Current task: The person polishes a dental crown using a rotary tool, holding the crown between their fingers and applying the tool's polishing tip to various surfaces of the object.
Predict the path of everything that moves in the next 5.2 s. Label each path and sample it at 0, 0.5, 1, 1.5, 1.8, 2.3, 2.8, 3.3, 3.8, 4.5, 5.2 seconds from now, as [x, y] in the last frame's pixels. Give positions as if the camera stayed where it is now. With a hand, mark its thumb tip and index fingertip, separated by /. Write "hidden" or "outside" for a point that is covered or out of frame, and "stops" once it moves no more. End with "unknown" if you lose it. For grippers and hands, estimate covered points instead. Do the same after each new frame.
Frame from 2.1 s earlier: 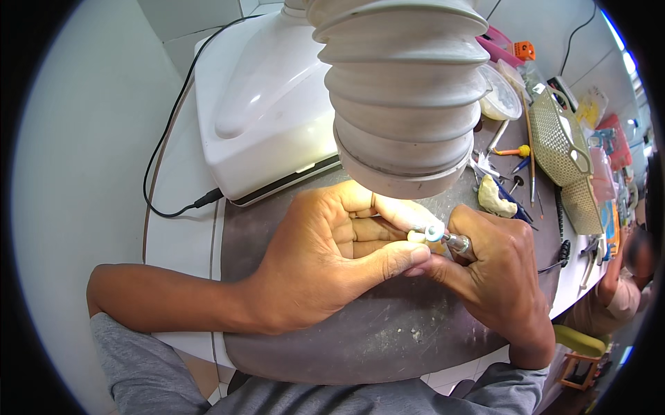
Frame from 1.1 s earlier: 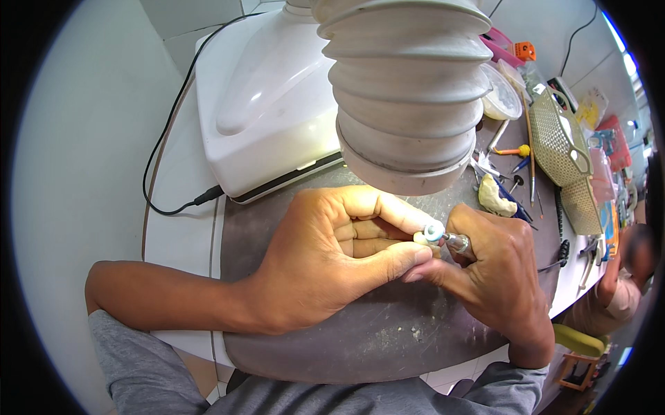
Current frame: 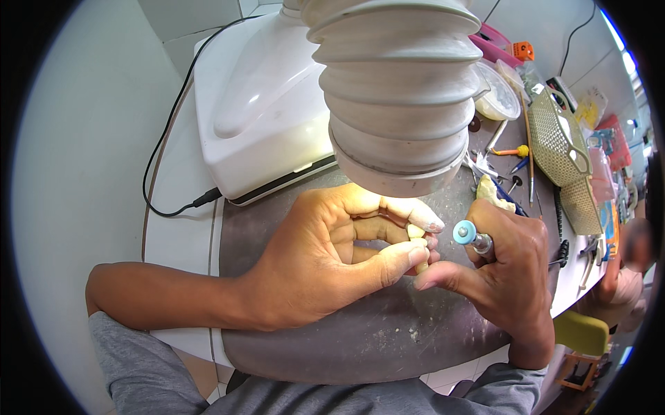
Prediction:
rotary handpiece with blue polishing wheel: [481, 243] [478, 243] [473, 237] [469, 238] [468, 238] [468, 235] [463, 242] [464, 241] [465, 240] stops
right hand: [410, 291]/[483, 251] [409, 291]/[480, 251] [411, 290]/[476, 243] [408, 292]/[474, 242] stops

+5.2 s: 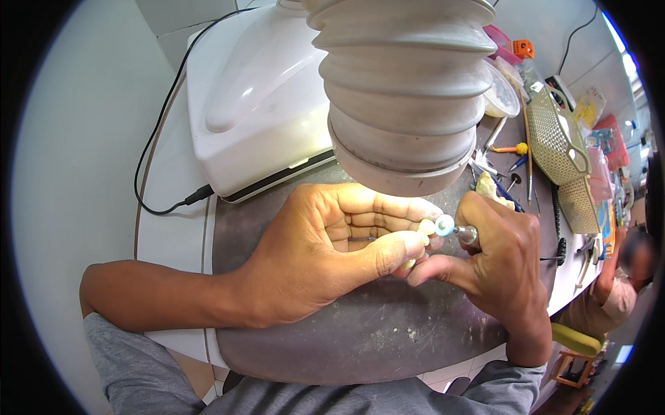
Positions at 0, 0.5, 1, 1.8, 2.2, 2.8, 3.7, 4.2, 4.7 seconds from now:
left hand: [409, 249]/[422, 211] [411, 248]/[425, 212] [414, 248]/[423, 212] [411, 249]/[422, 212] [410, 251]/[421, 214] [411, 252]/[424, 216] [411, 261]/[419, 225] [419, 267]/[422, 235] [414, 256]/[423, 228]
right hand: [405, 287]/[472, 237] [406, 285]/[473, 238] [405, 285]/[470, 237] [406, 283]/[472, 236] [408, 278]/[476, 234] [410, 278]/[474, 238] [411, 269]/[471, 246] [413, 265]/[464, 243] [405, 274]/[471, 246]

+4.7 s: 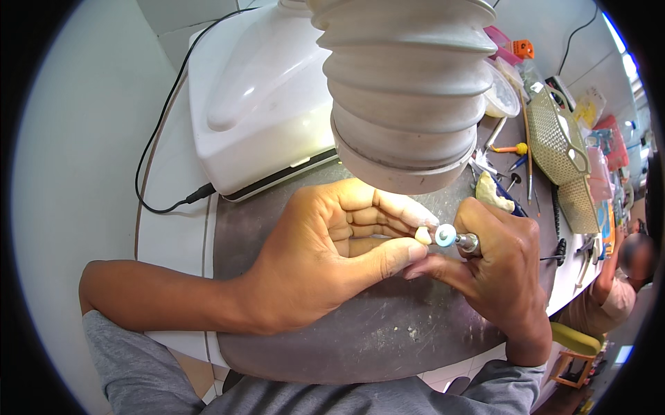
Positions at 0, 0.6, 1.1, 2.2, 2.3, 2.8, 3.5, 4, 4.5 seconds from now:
ivory dental crown bridge: [423, 237] [429, 243] [426, 249] [429, 264] [429, 264] [434, 242] [433, 236] stops
rotary handpiece with blue polishing wheel: [468, 242] [466, 244] [478, 237] [467, 243] [467, 242] [498, 264] [496, 264] [493, 266] [488, 247]
left hand: [415, 256]/[424, 227] [417, 255]/[426, 226] [416, 242]/[430, 215] [413, 247]/[428, 234] [413, 246]/[427, 232] [414, 247]/[420, 223] [412, 253]/[425, 227] [404, 253]/[408, 221] [407, 253]/[414, 229]
right hand: [406, 274]/[471, 246] [405, 291]/[469, 248] [413, 304]/[478, 244] [407, 303]/[472, 243] [406, 303]/[471, 243] [427, 269]/[455, 251] [438, 255]/[462, 247] [437, 260]/[455, 247] [427, 252]/[468, 238]

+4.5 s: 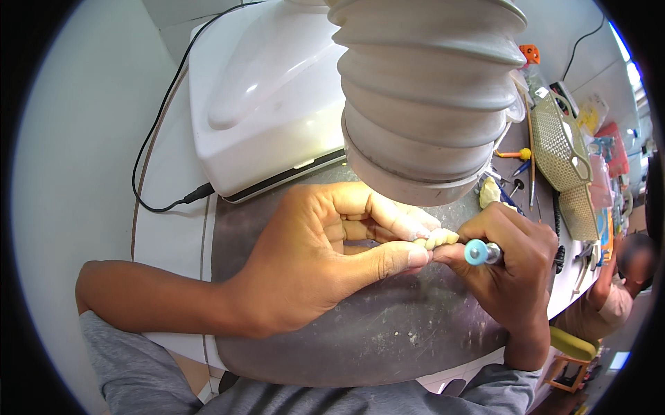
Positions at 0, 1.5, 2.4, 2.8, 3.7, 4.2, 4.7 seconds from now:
rotary handpiece with blue polishing wheel: [492, 253] [465, 243] [465, 239] [465, 240] [506, 268] [498, 269] [479, 235]
left hand: [412, 259]/[419, 234] [415, 260]/[410, 248] [417, 262]/[408, 250] [416, 264]/[410, 250] [411, 260]/[419, 229] [408, 245]/[413, 214] [414, 252]/[417, 214]
right hand: [431, 256]/[472, 244] [416, 272]/[477, 245] [417, 269]/[479, 242] [417, 273]/[479, 243] [438, 256]/[467, 245] [436, 256]/[463, 247] [417, 276]/[491, 252]

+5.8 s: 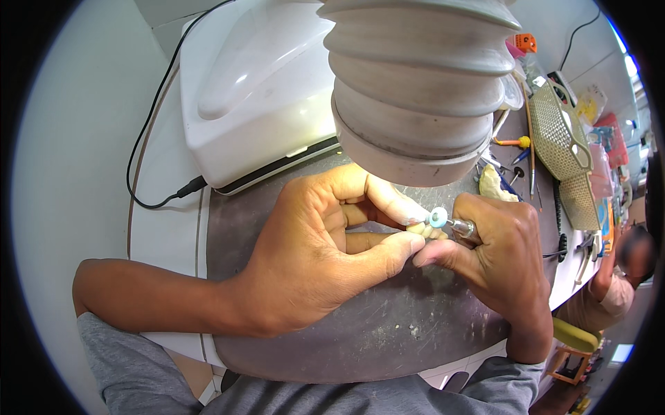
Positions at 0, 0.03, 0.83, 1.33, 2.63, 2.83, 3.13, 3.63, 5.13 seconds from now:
ivory dental crown bridge: [427, 230] [427, 230] [426, 233] [419, 231] [424, 221] [414, 220] [422, 240] stops
rotary handpiece with blue polishing wheel: [463, 228] [464, 228] [462, 230] [464, 233] [483, 222] [482, 221] [482, 228] [473, 235] [468, 238]
left hand: [414, 248]/[414, 221] [414, 247]/[413, 221] [413, 251]/[414, 223] [412, 250]/[406, 223] [409, 220]/[415, 190] [407, 211]/[416, 186] [418, 228]/[427, 206] [422, 233]/[427, 212] [420, 231]/[425, 214]
right hand: [410, 266]/[474, 238] [411, 266]/[475, 238] [408, 271]/[472, 236] [410, 269]/[471, 236] [418, 278]/[485, 232] [419, 270]/[485, 227] [416, 272]/[484, 236] [412, 282]/[482, 242] [411, 277]/[478, 240]

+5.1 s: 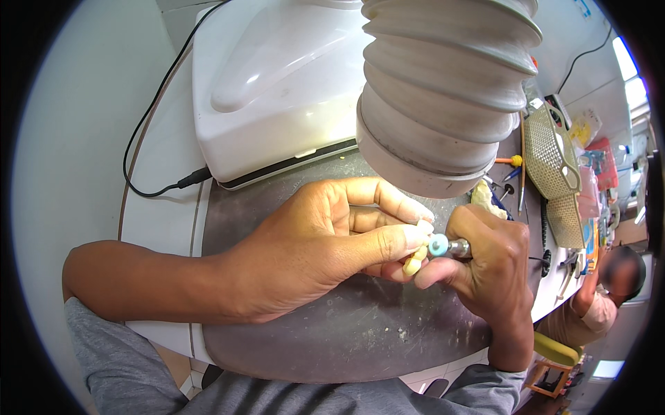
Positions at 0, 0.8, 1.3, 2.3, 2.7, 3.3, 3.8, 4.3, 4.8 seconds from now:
ivory dental crown bridge: [419, 251] [419, 249] [421, 234] [416, 235] [414, 234] stops
rotary handpiece with blue polishing wheel: [458, 248] [456, 254] [487, 308] [468, 244] [454, 243] stops
left hand: [417, 238]/[419, 222] [420, 233]/[419, 217] [414, 223]/[414, 202] [408, 236]/[409, 195] [400, 243]/[405, 208] [400, 244]/[405, 218] [401, 242]/[405, 216] [399, 244]/[404, 213] [396, 238]/[403, 204]
right hand: [402, 282]/[467, 250] [399, 288]/[464, 255] [416, 295]/[443, 225] [401, 281]/[471, 252] [399, 270]/[461, 250] [395, 269]/[459, 247] [399, 270]/[460, 247] [395, 271]/[459, 245] [396, 267]/[461, 251]

